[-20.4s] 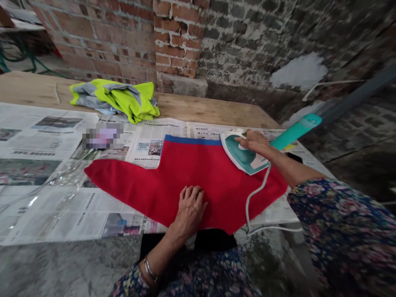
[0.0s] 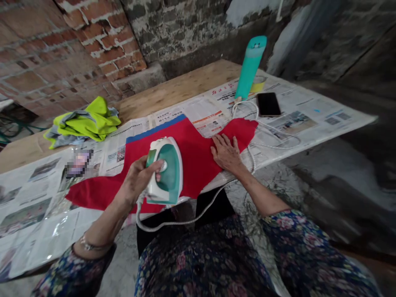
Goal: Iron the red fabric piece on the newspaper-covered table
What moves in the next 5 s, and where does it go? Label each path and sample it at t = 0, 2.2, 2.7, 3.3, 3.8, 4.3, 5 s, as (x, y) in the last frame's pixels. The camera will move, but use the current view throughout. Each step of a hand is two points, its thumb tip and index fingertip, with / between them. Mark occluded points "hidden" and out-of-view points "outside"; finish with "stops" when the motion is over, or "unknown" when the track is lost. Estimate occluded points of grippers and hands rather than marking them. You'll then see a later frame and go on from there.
white and teal iron: (164, 172) hidden (206, 164) (192, 126) (152, 144) (130, 190) (103, 186)
left hand: (166, 160)/(158, 170) (173, 182)/(170, 169) (196, 198)/(200, 182) (194, 203)/(198, 191) (142, 207)/(135, 197) (137, 214)/(136, 211) (137, 213)/(136, 209)

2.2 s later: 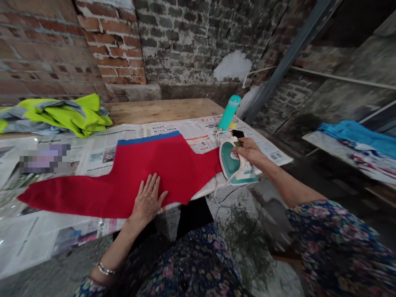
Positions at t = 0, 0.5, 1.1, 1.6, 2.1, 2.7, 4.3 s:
white and teal iron: hidden (200, 173) (188, 141) (150, 149) (123, 191) (84, 185) (197, 152)
left hand: (162, 190)/(159, 177) (183, 206)/(189, 191) (182, 210)/(187, 198) (126, 214)/(119, 202) (119, 221)/(121, 217) (119, 220)/(120, 215) (114, 219)/(118, 215)

